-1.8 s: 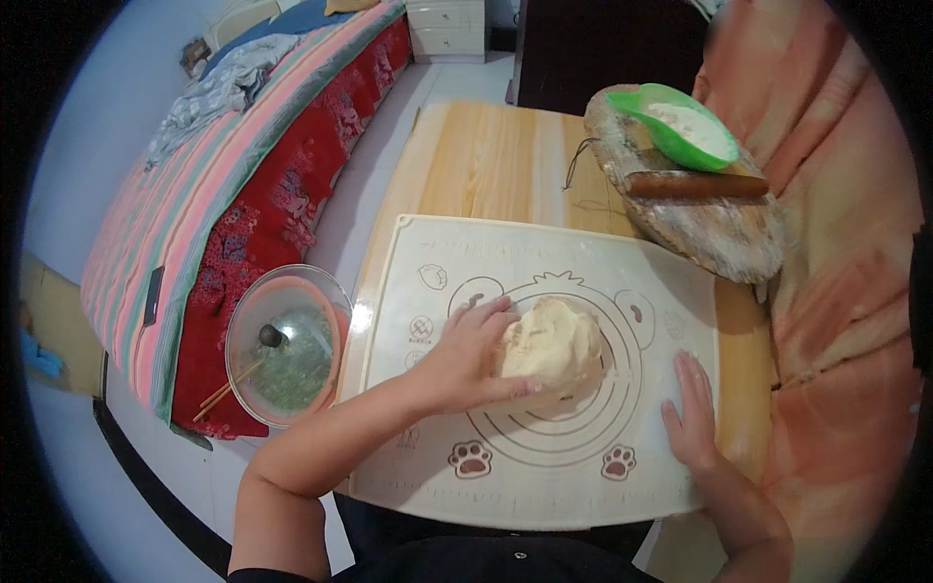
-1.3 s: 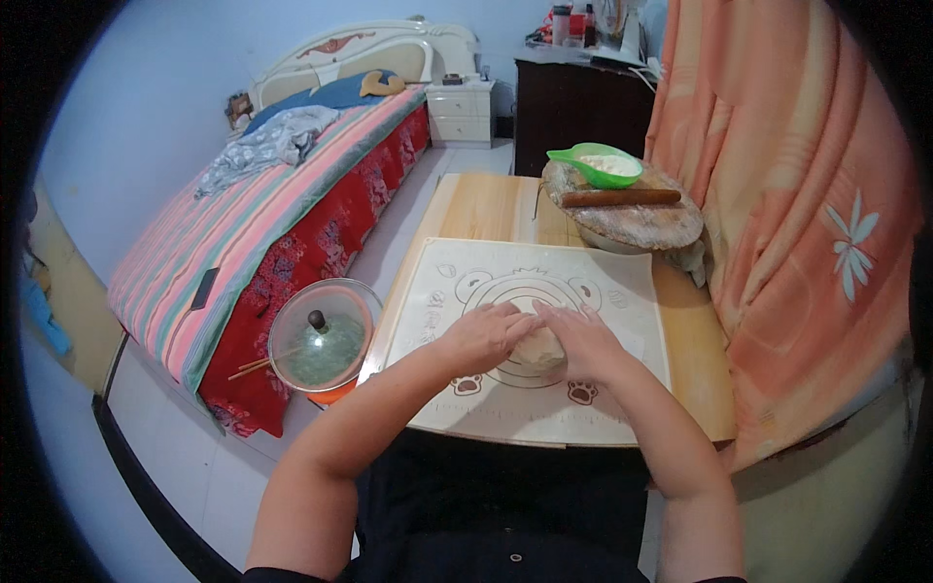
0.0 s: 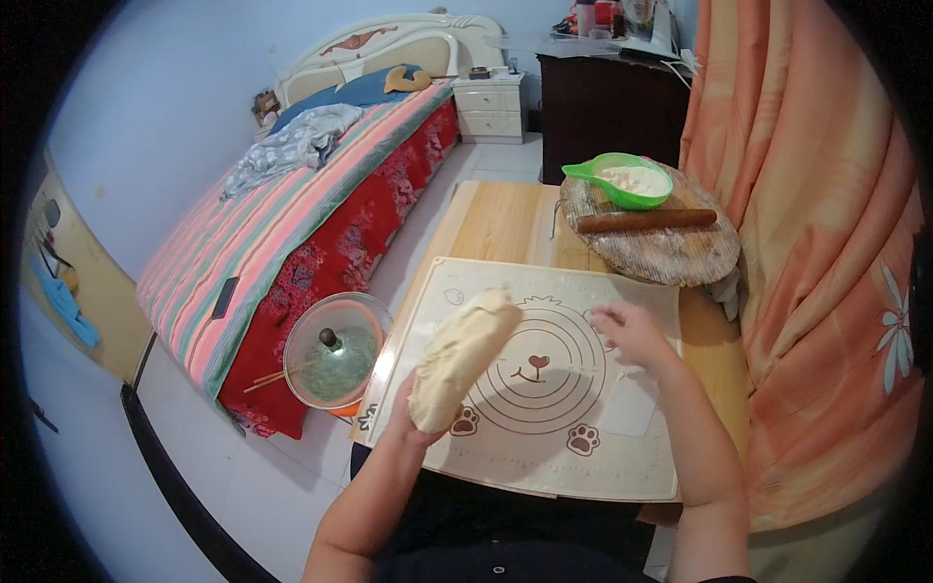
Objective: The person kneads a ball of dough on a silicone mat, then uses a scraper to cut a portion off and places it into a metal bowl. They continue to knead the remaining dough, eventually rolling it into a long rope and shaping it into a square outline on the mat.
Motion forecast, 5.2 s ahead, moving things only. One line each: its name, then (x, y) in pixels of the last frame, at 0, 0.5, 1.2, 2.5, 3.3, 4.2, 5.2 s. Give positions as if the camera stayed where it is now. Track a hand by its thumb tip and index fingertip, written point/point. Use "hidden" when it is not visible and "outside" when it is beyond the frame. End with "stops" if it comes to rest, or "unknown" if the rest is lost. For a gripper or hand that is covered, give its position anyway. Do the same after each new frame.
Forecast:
pale dough: (462, 357) (457, 371) (466, 375) stops
green flour scoop: (627, 181) (628, 177) (680, 221) (700, 370) stops
round woven reed lid: (649, 222) (649, 222) (649, 222) (649, 222) (649, 222) (655, 222) (546, 193)
left hand: (429, 359)/(455, 354) (431, 367)/(452, 360) (436, 370)/(463, 368) (450, 384)/(431, 362) (407, 391)/(401, 366) (614, 232)/(613, 230) (451, 270)/(454, 255)
right hand: (593, 315)/(588, 308) (641, 184)/(641, 178) (705, 269)/(710, 258) (674, 453)/(695, 439) (677, 455)/(686, 455) (720, 255)/(718, 254) (676, 306)/(673, 293)

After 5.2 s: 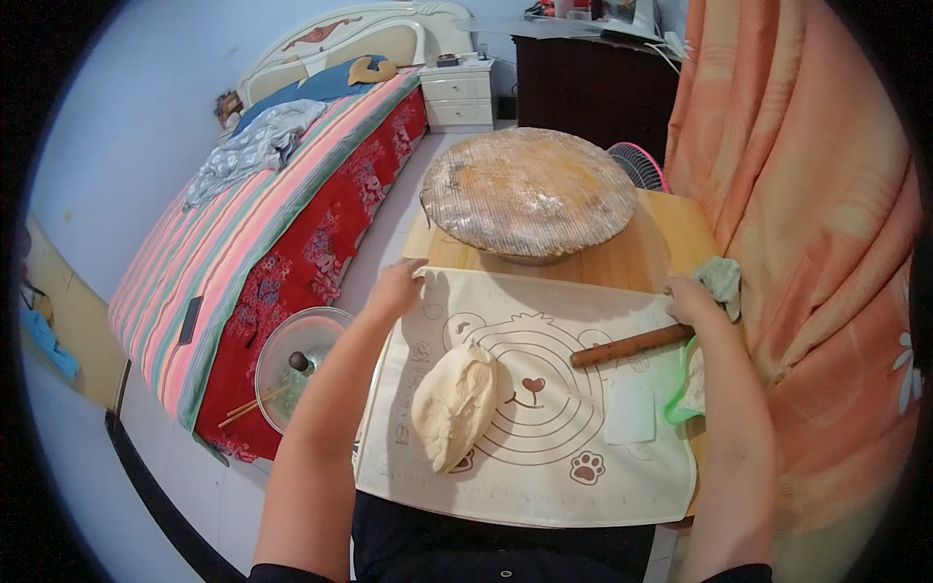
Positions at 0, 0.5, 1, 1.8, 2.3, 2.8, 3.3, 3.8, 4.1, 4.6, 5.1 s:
pale dough: (455, 404) (455, 404) (455, 404) (455, 404) (474, 388) (442, 384) (534, 381) (498, 420) (516, 414) (507, 419) (506, 382)
left hand: (421, 280)/(424, 262) (431, 277)/(435, 266) (430, 265)/(431, 255) (398, 385)/(404, 370) (476, 435)/(454, 379) (420, 387)/(426, 356) (498, 402)/(502, 345) (491, 404)/(491, 362) (511, 412)/(505, 367) (486, 405)/(492, 367) (497, 384)/(490, 353)
right hand: (670, 305)/(666, 290) (668, 287)/(671, 281) (695, 289)/(696, 273) (698, 371)/(695, 355) (522, 403)/(532, 363) (494, 418)/(506, 373) (604, 336)/(548, 336) (501, 446)/(503, 375) (513, 426)/(526, 374) (523, 441)/(520, 374) (525, 389)/(531, 361)

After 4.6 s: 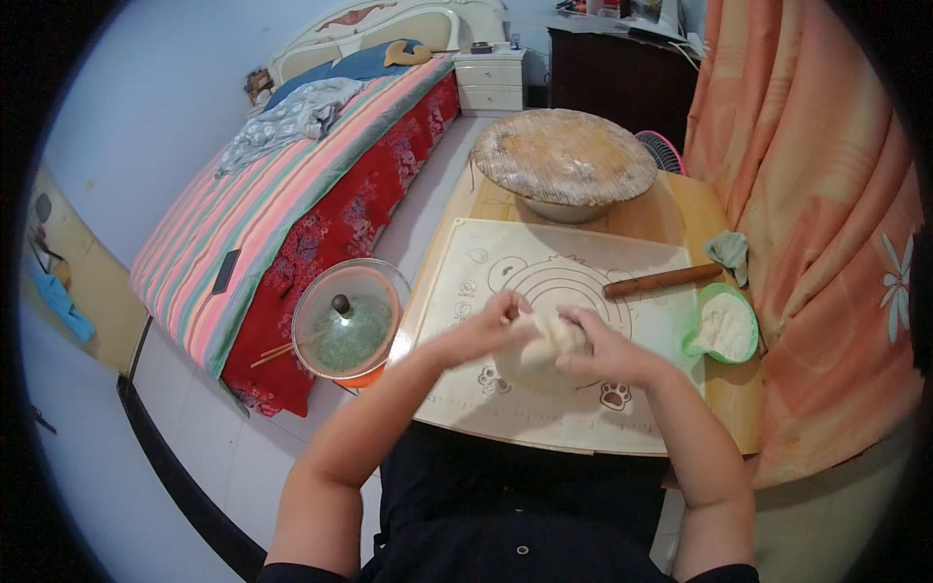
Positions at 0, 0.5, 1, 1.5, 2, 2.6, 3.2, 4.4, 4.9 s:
pale dough: (545, 350) (542, 324) (540, 381) (552, 302) (553, 348) (552, 325) (547, 317) (563, 327) (555, 337)
left hand: (531, 328)/(534, 301) (534, 324)/(529, 296) (530, 383)/(547, 337) (548, 303)/(545, 293) (556, 352)/(545, 296) (547, 319)/(542, 277) (543, 312)/(529, 288) (544, 319)/(527, 284) (554, 343)/(541, 299)
right hand: (560, 369)/(558, 311) (559, 331)/(565, 306) (549, 407)/(557, 343) (582, 265)/(579, 256) (557, 346)/(559, 304) (560, 320)/(565, 279) (575, 323)/(590, 292) (568, 355)/(588, 306) (544, 350)/(557, 312)

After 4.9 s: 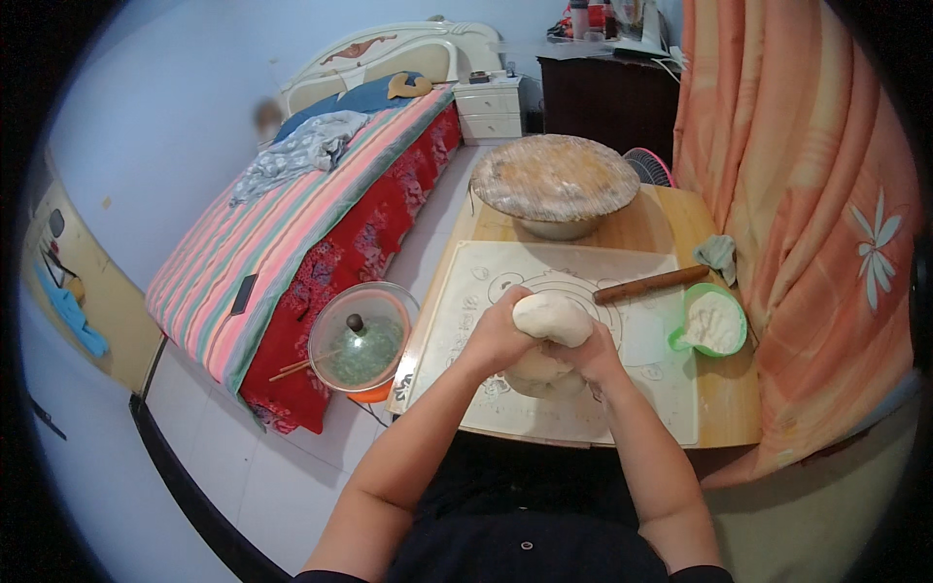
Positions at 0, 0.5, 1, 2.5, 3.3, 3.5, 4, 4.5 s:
pale dough: (548, 338) (532, 351) (544, 332) (548, 299) (558, 305) (543, 300) (561, 306) (569, 286)
left hand: (546, 342)/(533, 305) (490, 334)/(511, 306) (536, 329)/(544, 315) (518, 256)/(551, 258) (569, 329)/(534, 286) (540, 274)/(537, 273) (560, 290)/(535, 251) (573, 298)/(546, 270)
right hand: (537, 349)/(549, 317) (551, 341)/(545, 314) (560, 318)/(561, 289) (554, 306)/(553, 286) (561, 265)/(551, 271) (555, 273)/(543, 274) (571, 271)/(548, 282) (570, 263)/(563, 270)

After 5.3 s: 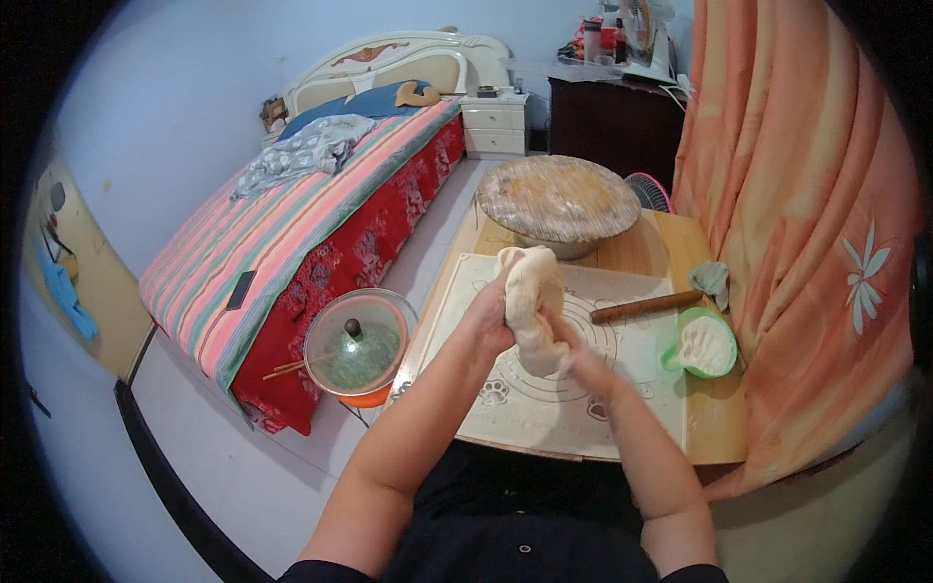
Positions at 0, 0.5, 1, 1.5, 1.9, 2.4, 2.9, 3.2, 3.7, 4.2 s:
pale dough: (534, 306) (555, 321) (563, 339) (554, 341) (557, 340) (532, 332) (539, 318) (527, 315) (557, 316) (509, 309)
left hand: (520, 255)/(545, 270) (559, 294)/(558, 304) (557, 350)/(530, 330) (546, 347)/(545, 281) (548, 349)/(551, 313) (542, 346)/(539, 295) (541, 310)/(545, 301) (526, 274)/(537, 274) (517, 321)/(547, 315) (475, 255)/(489, 258)
right hand: (554, 345)/(541, 300) (551, 322)/(541, 319) (571, 301)/(553, 303) (568, 311)/(547, 315) (531, 366)/(551, 294) (536, 329)/(538, 310) (555, 330)/(561, 287) (539, 311)/(536, 295) (597, 248)/(579, 251) (570, 336)/(576, 303)

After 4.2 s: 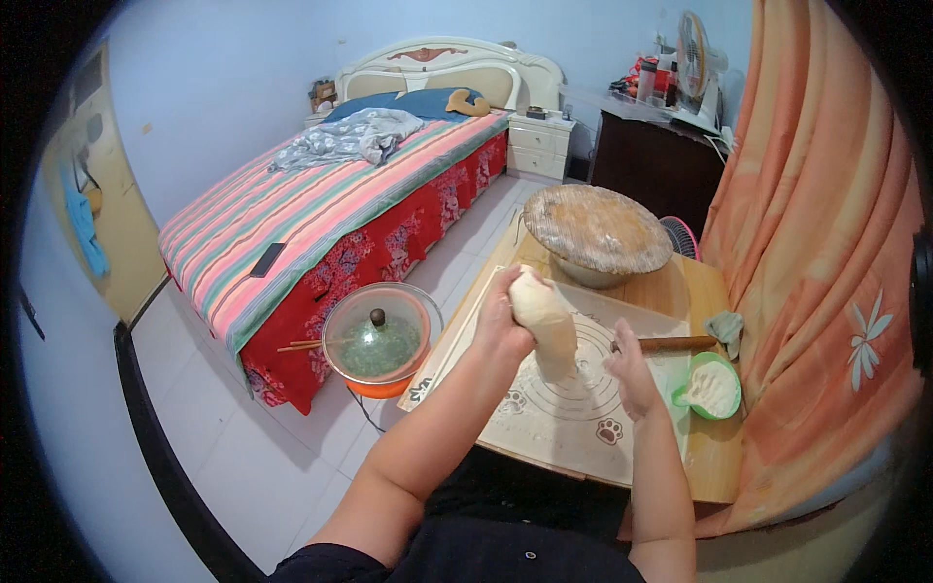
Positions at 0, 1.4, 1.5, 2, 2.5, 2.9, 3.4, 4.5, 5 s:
pale dough: (547, 324) (585, 322) (578, 321) (580, 334) (592, 330) (581, 320) (576, 325) (561, 321) (568, 334)
left hand: (524, 268)/(536, 273) (610, 306)/(607, 300) (601, 280)/(604, 276) (607, 292)/(615, 294) (615, 350)/(613, 338) (605, 277)/(606, 281) (577, 257)/(596, 272) (578, 285)/(581, 284) (587, 282)/(594, 288)
right hand: (595, 359)/(604, 330) (594, 332)/(575, 319) (574, 356)/(559, 339) (585, 320)/(570, 324) (603, 260)/(586, 269) (561, 349)/(557, 343) (553, 359)/(553, 355) (542, 369)/(546, 342) (556, 340)/(555, 322)

